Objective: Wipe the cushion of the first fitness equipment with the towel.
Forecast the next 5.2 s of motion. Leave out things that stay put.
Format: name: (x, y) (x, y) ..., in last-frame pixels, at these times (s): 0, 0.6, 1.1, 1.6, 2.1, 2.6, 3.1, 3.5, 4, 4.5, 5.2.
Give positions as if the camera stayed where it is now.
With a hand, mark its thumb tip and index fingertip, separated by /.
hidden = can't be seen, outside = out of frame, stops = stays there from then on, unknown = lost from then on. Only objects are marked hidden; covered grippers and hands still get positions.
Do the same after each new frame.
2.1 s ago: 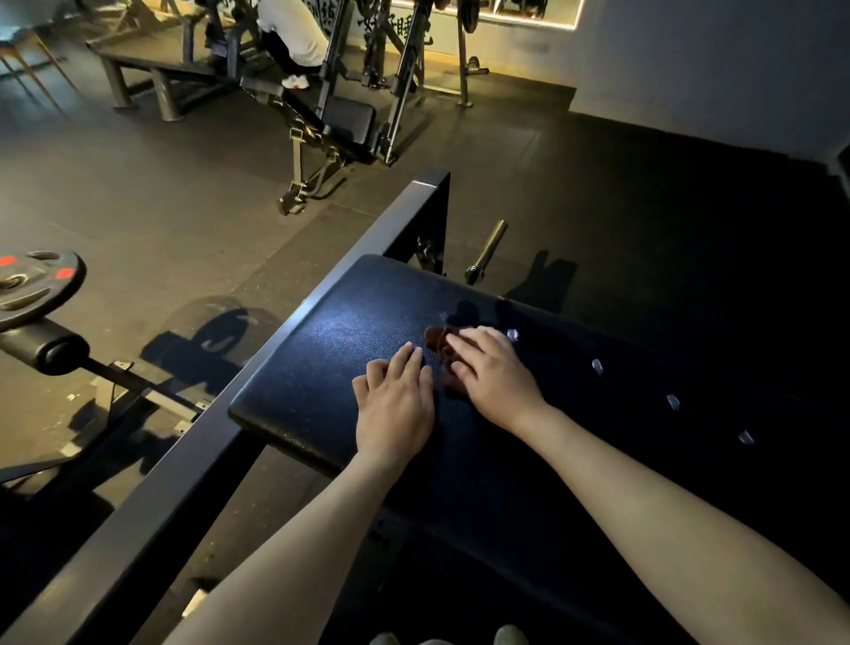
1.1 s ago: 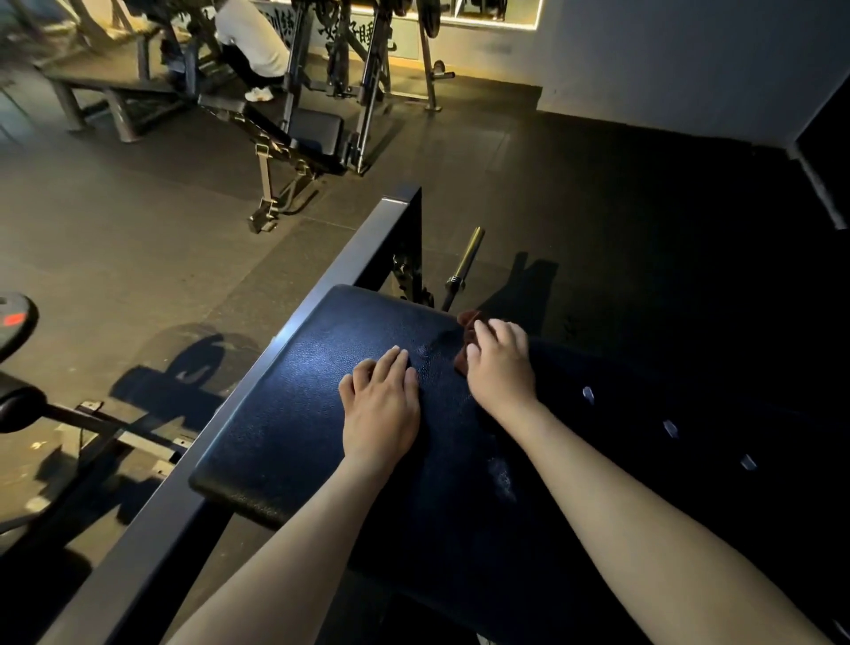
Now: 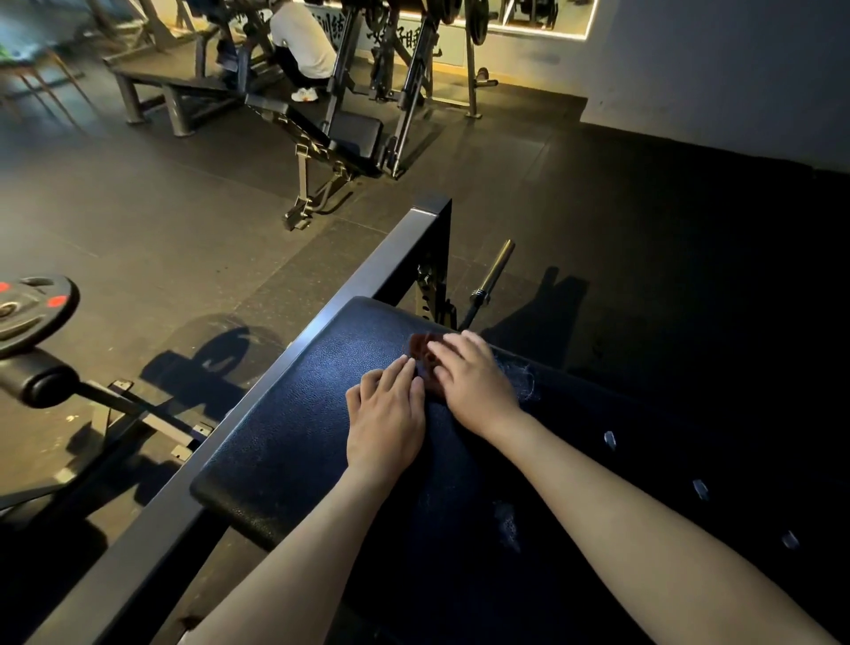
dark red-brown towel: (425, 356) (424, 338) (438, 380) (443, 392) (456, 394) (466, 390) (475, 362) (428, 411) (393, 445) (411, 398) (382, 385)
left hand: (418, 382)/(410, 361) (416, 373)/(412, 356) (436, 408)/(435, 388) (443, 423)/(441, 398) (450, 418)/(449, 395) (452, 406)/(447, 381) (445, 401)/(436, 378) (420, 437)/(419, 415) (379, 476)/(377, 444) (362, 447)/(357, 417) (361, 429)/(356, 402)
right hand: (442, 364)/(438, 341) (430, 360)/(432, 337) (446, 421)/(441, 397) (456, 433)/(448, 409) (478, 431)/(468, 403) (487, 404)/(481, 372) (481, 370)/(482, 344) (438, 457)/(430, 428) (411, 485)/(403, 454) (421, 405)/(421, 373) (391, 405)/(388, 384)

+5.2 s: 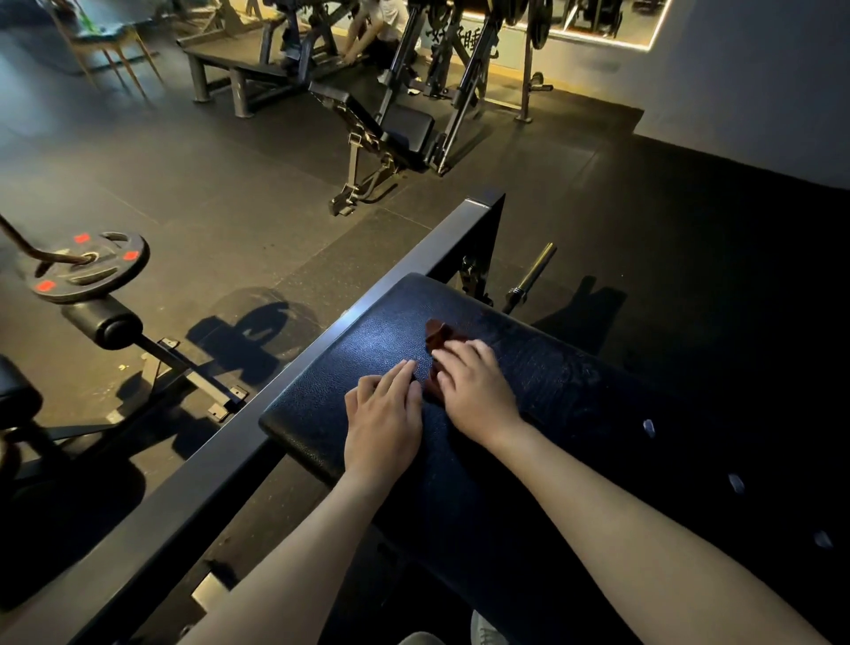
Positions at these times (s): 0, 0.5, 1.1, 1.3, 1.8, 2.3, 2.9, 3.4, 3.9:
dark red-brown towel: (436, 351) (429, 363) (382, 431) (399, 426) (337, 453) (413, 499) (388, 583) outside outside
left hand: (417, 385)/(411, 364) (407, 401)/(404, 382) (369, 473)/(374, 441) (353, 487)/(357, 451) (325, 493)/(334, 453) (429, 544)/(414, 500) (359, 568)/(376, 537) (261, 630)/(290, 600) outside/(264, 612)
right hand: (444, 369)/(441, 353) (434, 390)/(435, 365) (388, 478)/(390, 446) (403, 444)/(408, 411) (345, 502)/(331, 468) (445, 533)/(432, 503) (409, 580)/(396, 533) (317, 604)/(313, 549) (301, 601)/(293, 565)

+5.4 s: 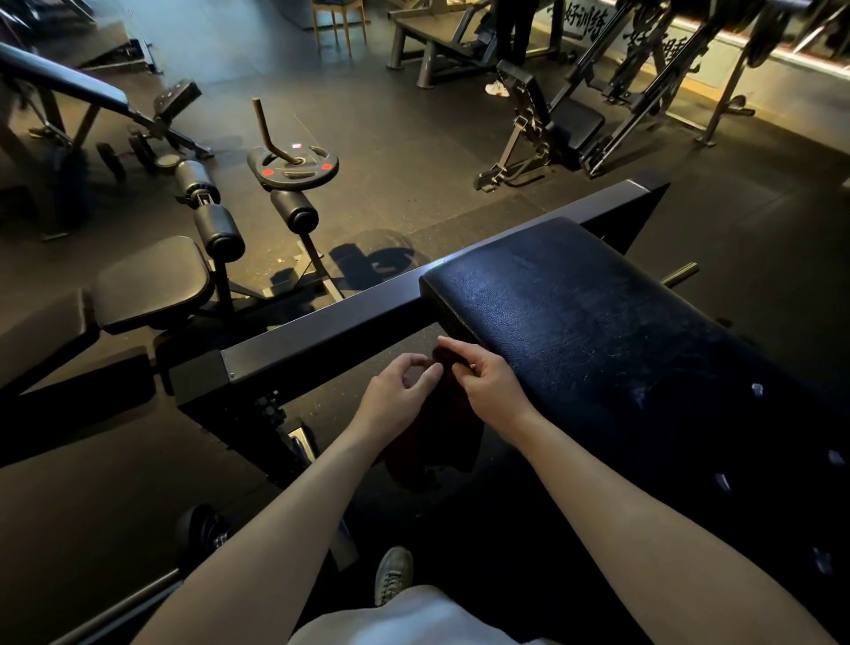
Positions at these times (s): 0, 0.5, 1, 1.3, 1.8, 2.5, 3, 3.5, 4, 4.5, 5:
dark red-brown towel: (438, 423) (436, 388) (420, 413) (433, 407) (416, 389) (418, 385) (439, 371) (507, 368) (548, 334) (578, 325) (559, 308)
left hand: (439, 364)/(436, 364) (418, 353)/(411, 354) (413, 371)/(409, 371) (433, 382)/(421, 378) (402, 348)/(394, 342) (408, 337)/(408, 330) (432, 349)/(426, 346) (505, 317)/(498, 316) (510, 327)/(524, 314) (539, 333)/(536, 321) (516, 309)/(510, 298)
right hand: (455, 367)/(438, 338) (446, 375)/(443, 373) (440, 349)/(435, 349) (445, 340)/(436, 335) (431, 368)/(438, 356) (436, 368)/(434, 330) (453, 340)/(442, 324) (527, 320)/(536, 303) (516, 356)/(517, 328) (549, 349)/(543, 337) (529, 329)/(519, 309)

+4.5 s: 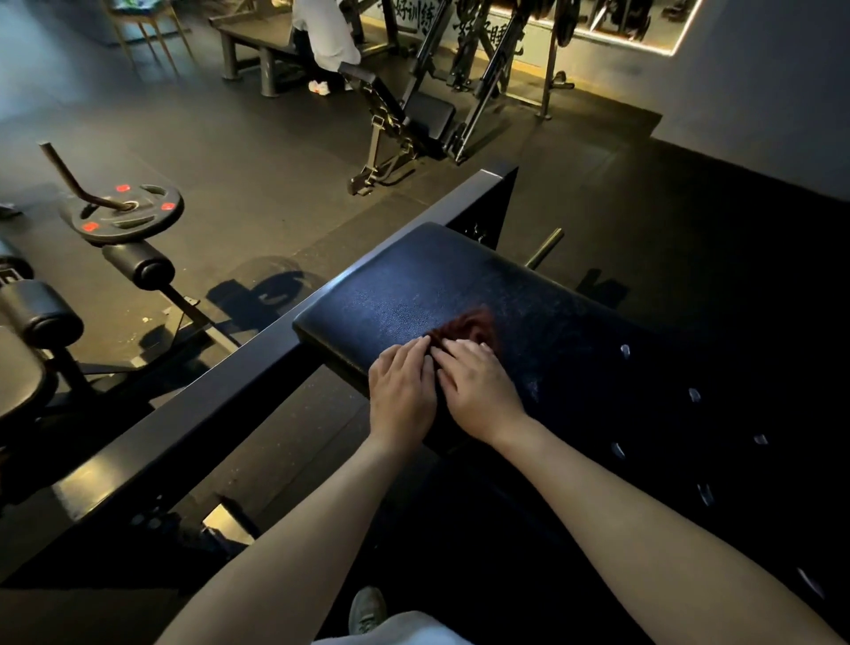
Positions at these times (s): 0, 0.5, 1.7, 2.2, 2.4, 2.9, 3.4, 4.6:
dark red-brown towel: (462, 336) (441, 323) (496, 285) (498, 279) (520, 279) (524, 275) (501, 251) (556, 287)
left hand: (426, 357)/(423, 341) (398, 337)/(393, 322) (445, 307)/(439, 292) (477, 300)/(474, 287) (478, 302)/(472, 289) (480, 275)/(474, 267) (478, 266)/(471, 261) (525, 306)/(517, 296)
right hand: (439, 371)/(434, 356) (417, 353)/(404, 334) (485, 303)/(484, 283) (486, 303)/(483, 285) (516, 296)/(517, 274) (523, 270)/(529, 255) (488, 264)/(487, 248) (555, 308)/(549, 286)

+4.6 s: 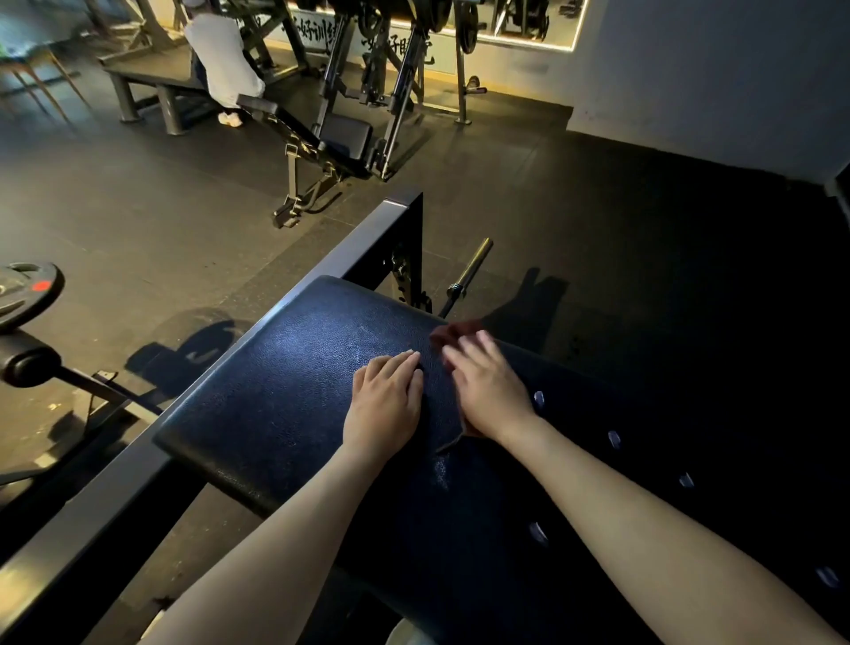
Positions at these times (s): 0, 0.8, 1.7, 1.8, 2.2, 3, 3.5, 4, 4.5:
dark red-brown towel: (457, 339) (416, 331) (385, 338) (377, 351) (407, 380) (462, 401) (410, 418) (344, 422) (283, 440)
left hand: (420, 373)/(416, 356) (365, 367)/(359, 353) (352, 387)/(350, 377) (356, 395)/(354, 384) (384, 429)/(384, 410) (385, 488)/(379, 457) (352, 514)/(332, 480) (292, 509)/(279, 474) (255, 515)/(252, 477)
right hand: (457, 364)/(451, 337) (410, 357)/(406, 332) (384, 367)/(376, 348) (372, 387)/(365, 365) (400, 419)/(398, 394) (449, 438)/(450, 406) (394, 462)/(390, 424) (325, 469)/(320, 436) (280, 483)/(265, 453)

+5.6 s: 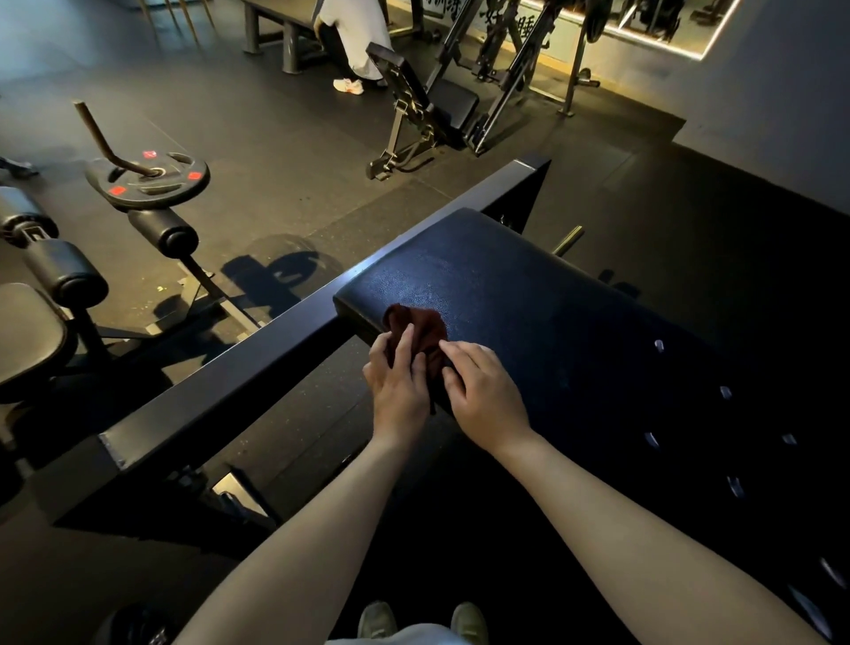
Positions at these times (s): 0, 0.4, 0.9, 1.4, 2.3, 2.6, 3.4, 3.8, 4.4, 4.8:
dark red-brown towel: (418, 335) (427, 346) (441, 349) (472, 368) (542, 418) (497, 393) (551, 439) (555, 436) (582, 451) (579, 445)
left hand: (421, 357)/(415, 329) (413, 368)/(415, 338) (436, 370)/(437, 347) (462, 387)/(463, 362) (548, 451)/(538, 420) (494, 413)/(484, 386) (550, 469)/(545, 437) (560, 466)/(552, 433) (588, 483)/(574, 449) (581, 470)/(563, 436)
right hand: (448, 370)/(443, 343) (452, 384)/(445, 356) (460, 395)/(457, 364) (488, 417)/(487, 382) (565, 451)/(560, 427) (554, 456)/(546, 419) (584, 470)/(567, 445) (583, 466)/(572, 445) (608, 486)/(597, 456) (612, 483)/(595, 452)

